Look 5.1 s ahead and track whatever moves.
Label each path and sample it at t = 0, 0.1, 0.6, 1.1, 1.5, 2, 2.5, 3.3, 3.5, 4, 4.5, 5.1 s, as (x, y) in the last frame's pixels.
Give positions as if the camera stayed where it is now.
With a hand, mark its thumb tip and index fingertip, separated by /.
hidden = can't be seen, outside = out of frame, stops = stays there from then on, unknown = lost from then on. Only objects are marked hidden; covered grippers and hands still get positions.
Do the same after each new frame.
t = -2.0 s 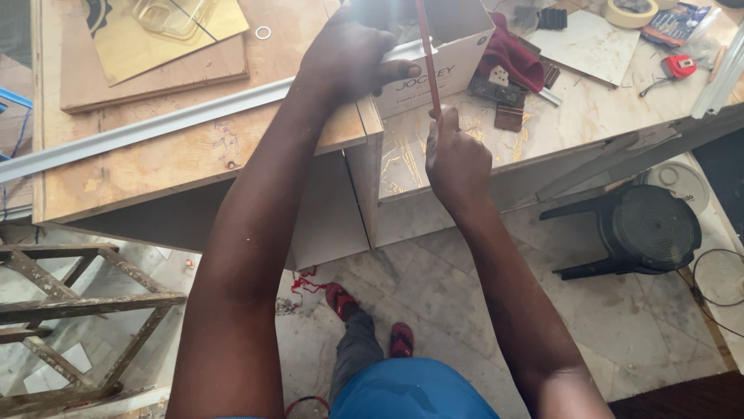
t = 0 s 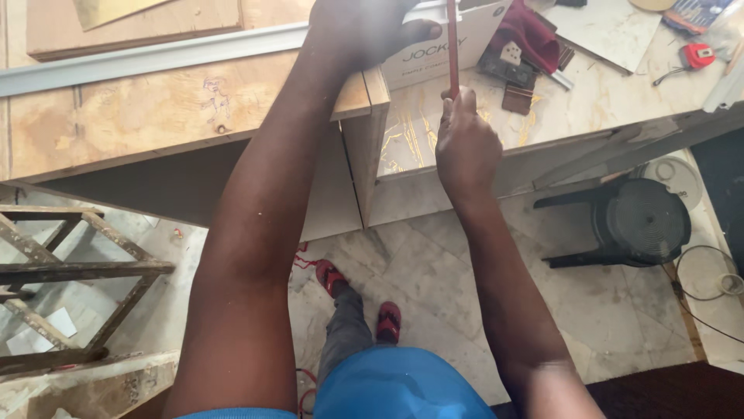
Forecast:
long white aluminium profile strip: hidden (210, 51) (198, 38) (210, 43) (208, 44) (209, 45) (208, 24) (197, 28) (196, 38) (191, 38) (190, 39) (198, 38)
orange hacksaw blade: (453, 81) (454, 73) (453, 87) (468, 97) (477, 93) (460, 88) (449, 65) (450, 52) (456, 49) (448, 61) (484, 43) (460, 108)
right hand: (445, 101)/(453, 97) (446, 95)/(455, 88) (447, 110)/(450, 105) (459, 105)/(460, 105) (467, 107)/(473, 95) (455, 113)/(464, 99) (444, 81)/(455, 71) (439, 75)/(450, 64) (450, 76)/(461, 66) (440, 83)/(447, 70) (471, 71)/(478, 47) (457, 139)/(461, 120)

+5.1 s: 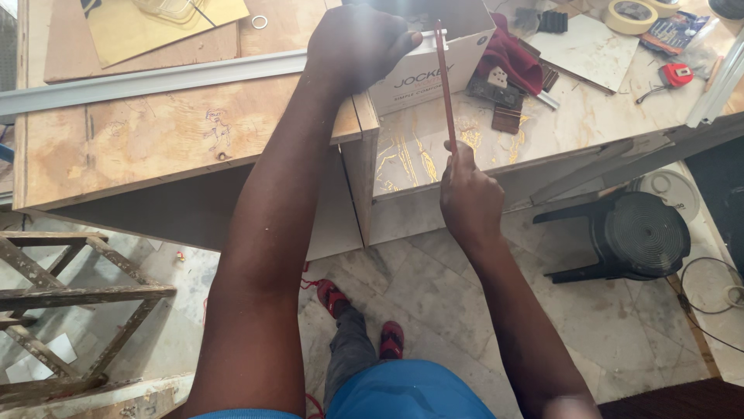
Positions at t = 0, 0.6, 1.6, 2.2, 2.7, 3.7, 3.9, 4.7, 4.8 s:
orange hacksaw blade: (451, 130) (446, 125) (463, 110) (449, 119) (447, 96) (445, 69) (442, 71) (457, 127) (452, 122)
left hand: (415, 34)/(389, 51) (413, 37)/(395, 47) (417, 30)/(393, 41) (416, 30)/(391, 48) (418, 36)/(395, 51) (418, 33)/(399, 46) (419, 37)/(398, 47) (421, 33)/(401, 41) (420, 33)/(400, 41)
right hand: (449, 159)/(452, 141) (444, 152)/(446, 139) (456, 129)/(461, 117) (445, 142)/(448, 130) (441, 109)/(448, 107) (440, 84)/(447, 85) (436, 90)/(444, 89) (454, 152)/(457, 140) (450, 148)/(454, 135)

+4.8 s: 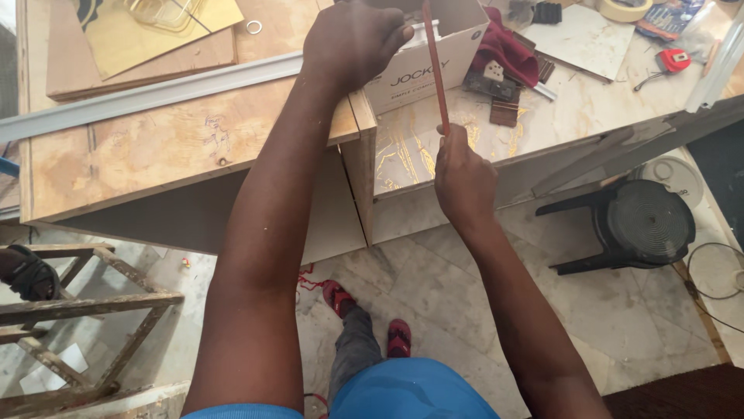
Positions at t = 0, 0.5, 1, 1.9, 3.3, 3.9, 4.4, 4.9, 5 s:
long white aluminium profile strip: (203, 84) (207, 86) (209, 53) (159, 150) (221, 133) (494, 154) (536, 153) (559, 100) (570, 88)
orange hacksaw blade: (444, 116) (441, 105) (433, 61) (399, 124) (506, 162) outside outside outside outside
left hand: (407, 28)/(388, 37) (403, 31)/(385, 41) (407, 30)/(387, 36) (377, 114)/(365, 101) (429, 118)/(416, 126) (703, 206)/(706, 205) (712, 192)/(716, 191) (711, 119)/(714, 120) (721, 106)/(723, 107)
right hand: (443, 143)/(446, 129) (436, 125)/(440, 115) (425, 82)/(434, 69) (391, 159)/(399, 134) (490, 193)/(493, 179) outside outside outside outside

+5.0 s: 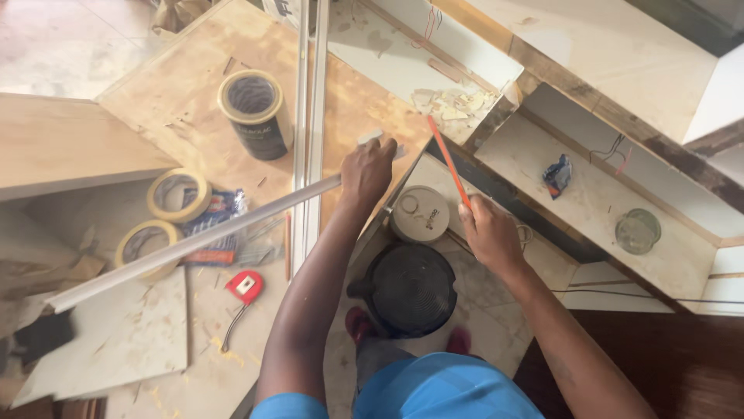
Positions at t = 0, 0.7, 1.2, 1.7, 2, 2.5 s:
long white aluminium profile strip: (232, 225) (282, 154) (282, 154) (282, 154) (267, 119) (264, 130)
orange hacksaw blade: (460, 190) (411, 99) (412, 98) (409, 77) (408, 63) (405, 36)
black plastic stool: (409, 289) (420, 248) (434, 289) (407, 241) hidden hidden
left hand: (382, 155)/(387, 152) (424, 236)/(415, 232) (404, 271)/(397, 269) (450, 224)/(446, 219) (391, 89)/(380, 77) (390, 70)/(383, 61)
right hand: (461, 206)/(472, 211) (420, 104)/(422, 100) (412, 97)/(412, 97) (411, 70)/(411, 67) (410, 50)/(409, 50) (408, 40)/(405, 40)

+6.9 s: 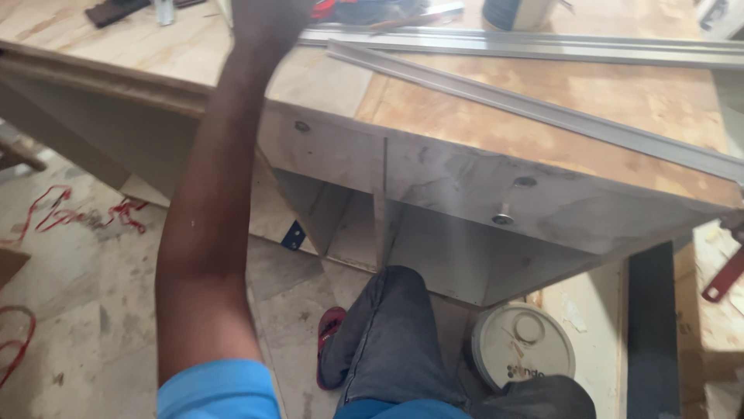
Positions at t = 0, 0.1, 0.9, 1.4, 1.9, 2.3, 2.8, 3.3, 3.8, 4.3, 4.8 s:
long white aluminium profile strip: (541, 114) (541, 114) (530, 92) (509, 95) (504, 84) (501, 83) (504, 88) (510, 84) (505, 86) (505, 89) (496, 81)
orange hacksaw blade: hidden hidden outside (740, 211) (742, 209) (740, 207) (723, 219) (714, 231) (707, 222) (703, 217) (717, 194)

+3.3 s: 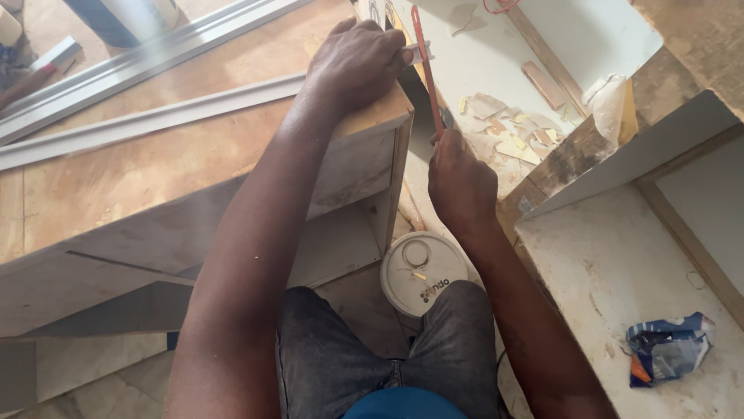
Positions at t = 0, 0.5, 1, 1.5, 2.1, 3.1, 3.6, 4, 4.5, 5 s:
long white aluminium profile strip: (192, 111) (191, 115) (196, 117) (184, 113) (168, 120) (186, 126) (186, 121) (186, 128) (189, 104) (191, 88)
orange hacksaw blade: (438, 120) (432, 114) (427, 113) (417, 92) (406, 67) (425, 124) (431, 131) (415, 86) stops
left hand: (411, 50)/(393, 58) (411, 52)/(388, 64) (403, 52)/(382, 69) (393, 50)/(380, 65) (393, 52)/(374, 67) (397, 43)/(380, 64) (398, 51)/(381, 69) (398, 54)/(379, 69) (398, 49)/(384, 57) (397, 44)/(384, 49)
right hand: (436, 147)/(443, 144) (428, 145)/(437, 144) (426, 144)/(435, 144) (414, 114)/(423, 113) (402, 90)/(407, 86) (423, 148)/(426, 139) (430, 159)/(435, 153) (413, 106)/(420, 108) (411, 109)/(417, 108) (412, 104)/(416, 98)

